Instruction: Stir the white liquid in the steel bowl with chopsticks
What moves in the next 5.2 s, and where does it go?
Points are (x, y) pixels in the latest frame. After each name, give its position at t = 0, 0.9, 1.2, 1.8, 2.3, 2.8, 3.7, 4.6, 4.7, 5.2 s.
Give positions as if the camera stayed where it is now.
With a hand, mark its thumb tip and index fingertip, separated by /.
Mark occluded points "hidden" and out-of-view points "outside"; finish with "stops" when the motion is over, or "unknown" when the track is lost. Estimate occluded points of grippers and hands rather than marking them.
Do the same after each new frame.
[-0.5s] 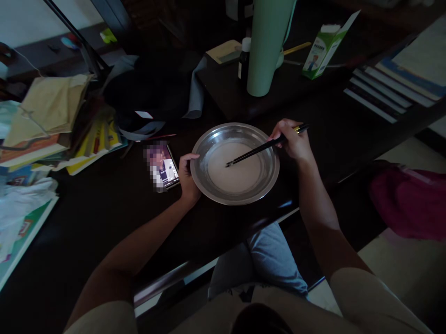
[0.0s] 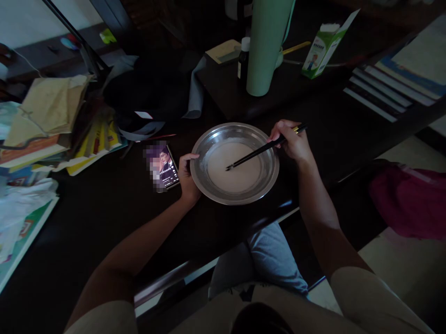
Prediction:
right hand: (279, 120)/(274, 140) (277, 121)/(273, 140) (273, 127)/(271, 144) (275, 124)/(270, 142) (283, 118)/(275, 138) (281, 119)/(274, 138) (272, 131)/(269, 146) (284, 119)/(278, 141) (274, 130)/(271, 145) (275, 130)/(273, 146)

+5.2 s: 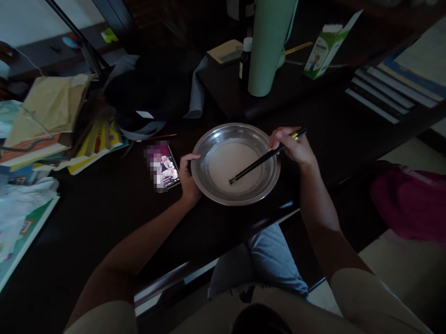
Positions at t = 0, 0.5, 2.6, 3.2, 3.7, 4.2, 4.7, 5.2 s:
pair of black chopsticks with gold bands: (268, 155) (267, 154) (260, 145) (268, 147) (264, 149) (260, 142) (268, 142) (265, 146)
right hand: (277, 131)/(274, 147) (275, 130)/(274, 146) (269, 127)/(267, 143) (276, 134)/(272, 147) (274, 132)/(270, 145) (265, 122)/(263, 137) (275, 116)/(272, 135) (271, 123)/(268, 139)

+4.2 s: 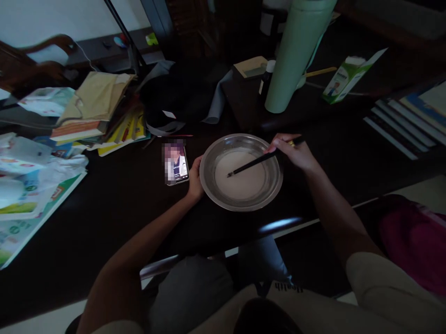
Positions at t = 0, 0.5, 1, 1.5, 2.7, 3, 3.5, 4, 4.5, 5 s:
left hand: (211, 163)/(209, 158) (197, 153)/(201, 163) (200, 166)/(205, 181) (196, 166)/(202, 183) (199, 168)/(203, 185) (201, 168)/(202, 183) (205, 168)/(202, 185) (201, 165)/(201, 183) (204, 166)/(199, 184) (205, 168)/(201, 184)
right hand: (274, 140)/(270, 152) (284, 136)/(279, 152) (279, 142)/(276, 155) (278, 142)/(275, 155) (275, 144)/(272, 154) (274, 148)/(271, 157) (273, 149)/(270, 157) (276, 144)/(274, 156) (275, 145)/(273, 157) (273, 147)/(271, 156)

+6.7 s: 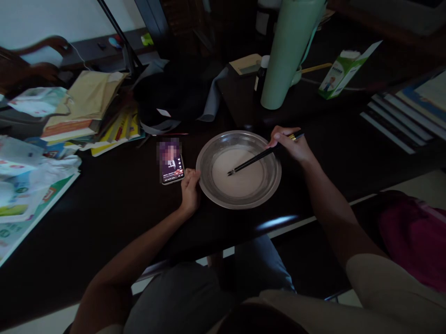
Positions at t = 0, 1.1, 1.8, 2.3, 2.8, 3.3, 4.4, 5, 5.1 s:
left hand: (199, 167)/(192, 183) (201, 167)/(195, 183) (201, 166)/(196, 184) (200, 168)/(196, 177) (200, 170)/(209, 163) (204, 172)/(198, 153) (203, 173)/(204, 158) stops
right hand: (272, 135)/(270, 147) (273, 133)/(271, 147) (273, 137)/(271, 150) (275, 132)/(272, 148) (270, 137)/(269, 150) (268, 136)/(268, 149) (280, 123)/(277, 141) (277, 129)/(274, 145) (271, 135)/(269, 147)

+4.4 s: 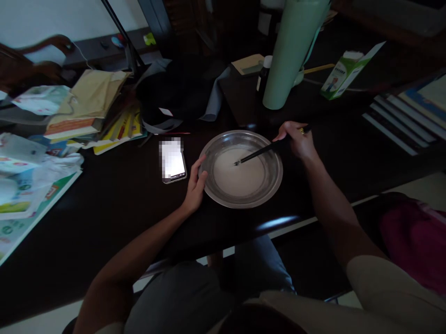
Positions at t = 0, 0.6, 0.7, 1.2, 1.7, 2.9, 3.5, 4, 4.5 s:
pair of black chopsticks with gold bands: (272, 146) (272, 153) (263, 153) (264, 153) (265, 152) (278, 151) (268, 154) (266, 155) (265, 152)
right hand: (283, 123)/(278, 141) (279, 129)/(276, 145) (274, 135)/(271, 147) (274, 133)/(271, 147) (275, 133)/(272, 147) (288, 123)/(283, 142) (276, 133)/(274, 147) stops

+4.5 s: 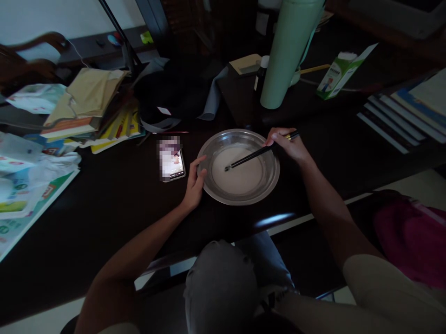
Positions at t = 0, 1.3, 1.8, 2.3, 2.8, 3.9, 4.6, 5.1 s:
right hand: (272, 133)/(269, 145) (275, 131)/(273, 145) (273, 133)/(270, 146) (273, 133)/(270, 147) (273, 133)/(270, 146) (279, 128)/(275, 143) (272, 135)/(269, 148) (272, 133)/(269, 146)

